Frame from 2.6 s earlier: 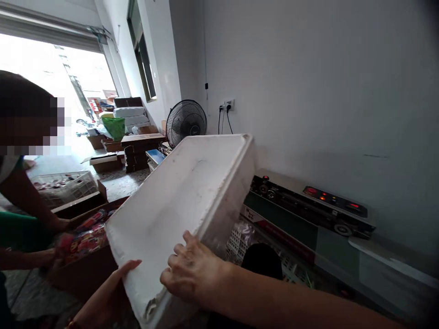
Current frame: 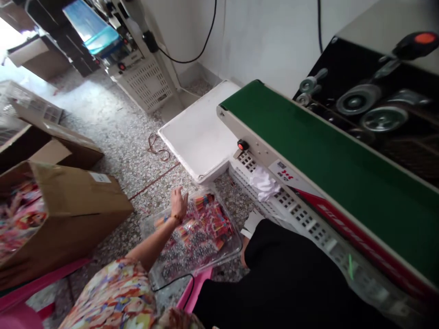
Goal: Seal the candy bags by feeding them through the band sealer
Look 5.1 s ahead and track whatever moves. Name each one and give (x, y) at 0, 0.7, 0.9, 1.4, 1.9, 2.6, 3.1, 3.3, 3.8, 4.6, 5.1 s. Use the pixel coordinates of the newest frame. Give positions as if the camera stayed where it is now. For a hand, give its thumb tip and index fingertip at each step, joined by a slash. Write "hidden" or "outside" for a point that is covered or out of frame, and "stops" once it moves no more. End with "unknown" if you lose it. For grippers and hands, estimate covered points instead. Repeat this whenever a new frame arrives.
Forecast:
bunch of pink candy bags: hidden (219, 226) (219, 226) (223, 232) (227, 241) hidden hidden outside outside hidden hidden
left hand: (186, 195)/(184, 189) (213, 228)/(216, 217) (213, 227)/(214, 222) (226, 236)/(223, 229) (222, 250)/(217, 238) unknown

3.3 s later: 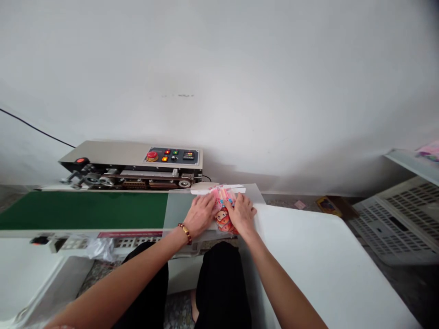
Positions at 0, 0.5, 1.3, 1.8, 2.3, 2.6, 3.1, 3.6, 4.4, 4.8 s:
pink candy bag: hidden (206, 208) (146, 202) (87, 202) (87, 202) hidden hidden hidden hidden hidden
pink candy bag: hidden hidden (196, 206) (170, 205) (108, 204) (108, 204) (108, 204) hidden hidden hidden
pink candy bag: hidden hidden hidden (211, 205) (195, 206) (164, 206) (104, 204) (104, 204) hidden hidden
pink candy bag: hidden hidden hidden hidden hidden (198, 206) (191, 206) (165, 205) (76, 201) (76, 201)
pink candy bag: hidden hidden hidden hidden hidden hidden hidden (198, 208) (141, 204) (141, 204)
pink candy bag: hidden hidden hidden hidden hidden hidden hidden hidden (195, 209) (182, 206)
left hand: (213, 208)/(215, 197) (208, 206)/(211, 197) (171, 202)/(178, 197) (169, 205)/(174, 197) (196, 206)/(201, 194) (166, 205)/(171, 195) (195, 208)/(201, 196) (169, 205)/(176, 196) (174, 206)/(180, 200) (181, 207)/(186, 196)
right hand: (226, 201)/(238, 193) (223, 204)/(218, 194) (201, 201)/(200, 195) (211, 204)/(208, 195) (218, 205)/(213, 197) (199, 202)/(198, 196) (216, 207)/(212, 195) (197, 204)/(194, 195) (194, 199)/(197, 191) (209, 207)/(208, 198)

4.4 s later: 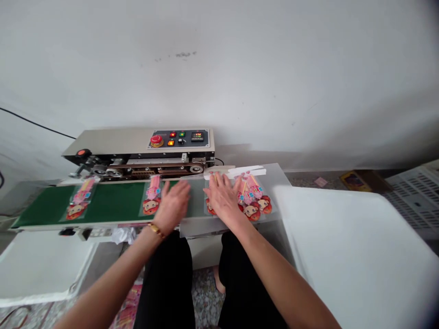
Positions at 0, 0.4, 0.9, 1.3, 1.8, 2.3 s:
pink candy bag: (211, 196) (196, 194) (131, 196) (131, 196) (131, 196) hidden
pink candy bag: hidden (224, 200) (210, 193) (172, 193) (111, 196) (111, 196)
pink candy bag: hidden hidden (242, 199) (211, 197) (192, 192) (129, 196)
pink candy bag: hidden hidden hidden (255, 193) (247, 192) (216, 194)
left hand: (187, 195)/(193, 187) (195, 194)/(199, 182) (209, 197)/(213, 185) (171, 196)/(178, 185) (194, 197)/(199, 183) (212, 195)/(215, 184)
right hand: (209, 186)/(210, 176) (226, 193)/(224, 184) (238, 190)/(233, 179) (209, 189)/(208, 178) (245, 193)/(241, 181) (223, 192)/(217, 181)

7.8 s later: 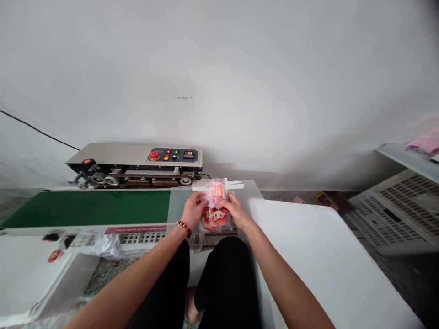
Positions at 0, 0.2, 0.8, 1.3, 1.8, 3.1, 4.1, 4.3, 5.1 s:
pink candy bag: hidden hidden hidden (193, 201) (142, 201) hidden hidden hidden hidden
pink candy bag: hidden hidden hidden hidden (197, 202) (122, 203) hidden hidden hidden
pink candy bag: hidden hidden hidden hidden hidden (186, 190) (103, 186) (103, 186) hidden
pink candy bag: hidden hidden hidden hidden hidden hidden (191, 201) (185, 202) (97, 200)
left hand: (210, 200)/(205, 198) (207, 199)/(207, 193) (203, 202)/(205, 194) (193, 201)/(198, 192) (199, 201)/(204, 192) (197, 203)/(202, 193) (192, 205)/(197, 194) (185, 205)/(190, 194) (200, 206)/(204, 196)
right hand: (216, 201)/(216, 196) (218, 195)/(221, 192) (223, 196)/(232, 184) (213, 202)/(211, 192) (208, 201)/(204, 192) (212, 198)/(208, 191) (208, 198)/(203, 191) (205, 201)/(201, 192) (211, 206)/(208, 200)

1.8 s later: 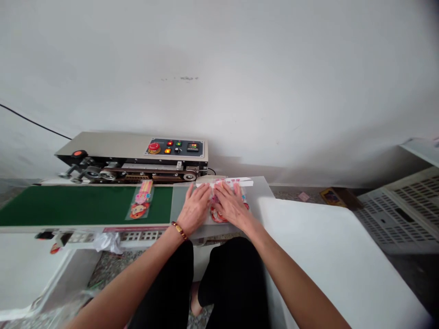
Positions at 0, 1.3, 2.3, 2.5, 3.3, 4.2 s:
pink candy bag: (202, 201) (118, 200) hidden hidden hidden hidden
pink candy bag: hidden (195, 198) (81, 194) (81, 194) hidden hidden
pink candy bag: hidden hidden (196, 199) (189, 200) (90, 198) hidden
pink candy bag: hidden hidden (206, 202) (205, 203) (203, 200) (107, 199)
pink candy bag: hidden hidden (219, 205) (220, 205) (218, 206) (192, 199)
left hand: (205, 199)/(210, 189) (202, 201)/(207, 190) (197, 203)/(202, 191) (188, 202)/(193, 190) (205, 205)/(209, 193) (192, 203)/(196, 194)
right hand: (214, 199)/(210, 189) (219, 196)/(214, 188) (214, 196)/(209, 188) (211, 199)/(206, 189) (218, 205)/(214, 198) (234, 200)/(230, 187)

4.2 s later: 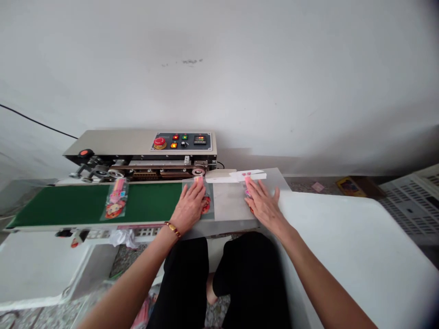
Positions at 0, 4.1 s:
left hand: (203, 200)/(206, 189) (203, 213)/(204, 197)

